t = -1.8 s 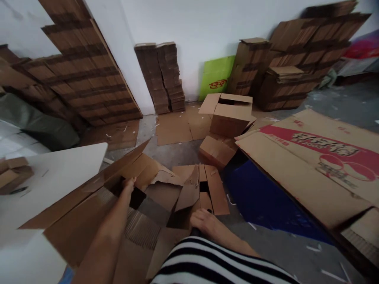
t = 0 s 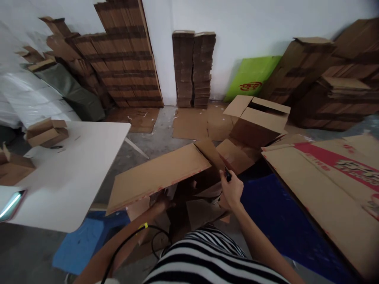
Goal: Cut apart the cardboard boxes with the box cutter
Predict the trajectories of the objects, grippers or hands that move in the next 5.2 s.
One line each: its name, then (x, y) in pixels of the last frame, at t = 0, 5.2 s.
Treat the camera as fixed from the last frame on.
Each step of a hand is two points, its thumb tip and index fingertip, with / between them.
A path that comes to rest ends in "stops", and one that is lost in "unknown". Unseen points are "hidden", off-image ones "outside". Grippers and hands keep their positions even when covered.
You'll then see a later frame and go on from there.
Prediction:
large cardboard box with red banner: (172, 185) (316, 162)
taped cardboard box with red text: (204, 211) (210, 169)
left hand: (182, 202)/(176, 201) (214, 178)/(214, 179)

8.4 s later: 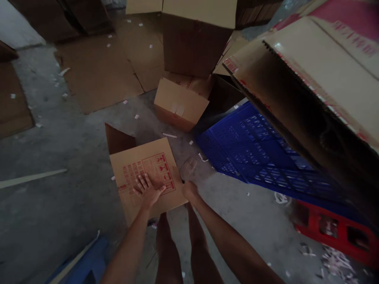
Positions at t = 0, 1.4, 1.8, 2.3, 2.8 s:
taped cardboard box with red text: (147, 177) (154, 173) (155, 173) stops
black box cutter: (183, 182) (189, 177) (192, 172) stops
left hand: (164, 186)/(144, 176) (171, 182)/(152, 172) stops
right hand: (182, 185)/(183, 186) (190, 177)/(190, 184) (187, 177)/(189, 174) (189, 176)/(189, 172) (190, 176)/(191, 173)

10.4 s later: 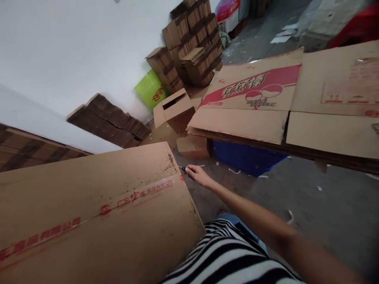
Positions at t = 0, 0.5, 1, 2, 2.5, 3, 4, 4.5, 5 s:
taped cardboard box with red text: hidden hidden (155, 200) (166, 193) (170, 199) (169, 200) (178, 195) (179, 197) (177, 194)
black box cutter: (184, 169) (197, 199) (200, 183) (161, 186) (166, 195) (170, 203) (180, 202) (180, 199) hidden
right hand: (186, 169)/(187, 175) (194, 198)/(199, 205) (195, 183)/(198, 185) (164, 192)/(165, 191) unknown

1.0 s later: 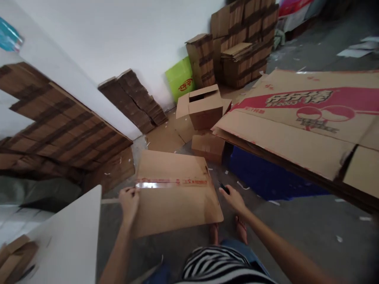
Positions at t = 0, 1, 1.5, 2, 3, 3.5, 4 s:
taped cardboard box with red text: (175, 192) (174, 184) (175, 190) (174, 191) (183, 189) (183, 192) (182, 188)
black box cutter: (225, 189) (171, 176) (173, 186) (174, 194) (184, 196) (184, 193) hidden
left hand: (136, 189)/(137, 193) (170, 190)/(170, 192) (170, 196)/(171, 199) (167, 191)/(168, 193) (174, 182)/(171, 179) (175, 183)/(172, 179) (177, 181)/(174, 178)
right hand: (219, 188)/(221, 191) (173, 183)/(174, 182) unknown

